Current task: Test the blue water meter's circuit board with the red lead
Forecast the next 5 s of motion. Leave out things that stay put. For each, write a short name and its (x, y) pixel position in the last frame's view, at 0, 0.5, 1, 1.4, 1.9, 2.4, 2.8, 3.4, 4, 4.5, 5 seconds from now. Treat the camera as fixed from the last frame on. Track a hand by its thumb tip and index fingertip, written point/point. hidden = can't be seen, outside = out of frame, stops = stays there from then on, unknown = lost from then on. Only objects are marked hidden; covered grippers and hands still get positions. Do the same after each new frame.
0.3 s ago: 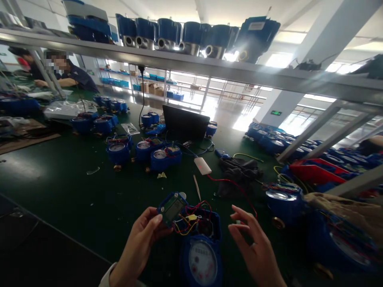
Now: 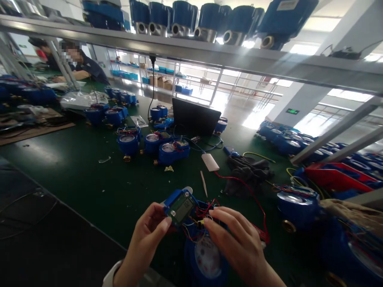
green circuit board with LCD: (181, 207) (184, 209) (180, 227) (176, 229) (176, 229) (176, 229) (176, 229) (176, 229) (176, 229) (176, 229) hidden
thin wires with yellow tape: (202, 222) (207, 224) (199, 222) (198, 223) (197, 223) (194, 217) (193, 218) (194, 221) (194, 224) (194, 226) (195, 227)
left hand: (171, 216)/(169, 216) (176, 218)/(171, 220) (196, 225)/(198, 225) (195, 223)/(195, 231) (193, 221)/(193, 228) (187, 222)/(190, 223) (187, 221)/(191, 225) (187, 223)/(191, 233) (187, 226)/(191, 230) (180, 222)/(183, 228) (189, 229)/(193, 234)
right hand: (213, 225)/(205, 221) (215, 226)/(211, 225) (206, 226)/(199, 223) (203, 225)/(200, 230) (200, 222)/(197, 228) (195, 217)/(193, 222) (194, 221)/(191, 228) (196, 224)/(193, 232) (197, 225)/(194, 232) stops

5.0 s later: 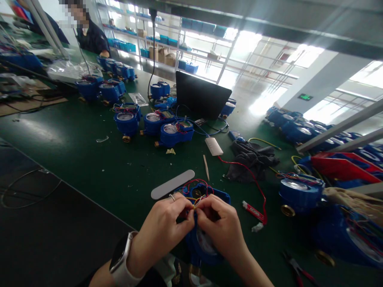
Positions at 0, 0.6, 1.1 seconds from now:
left hand: (191, 211)/(195, 215) (189, 212)/(192, 220) (187, 212)/(188, 219)

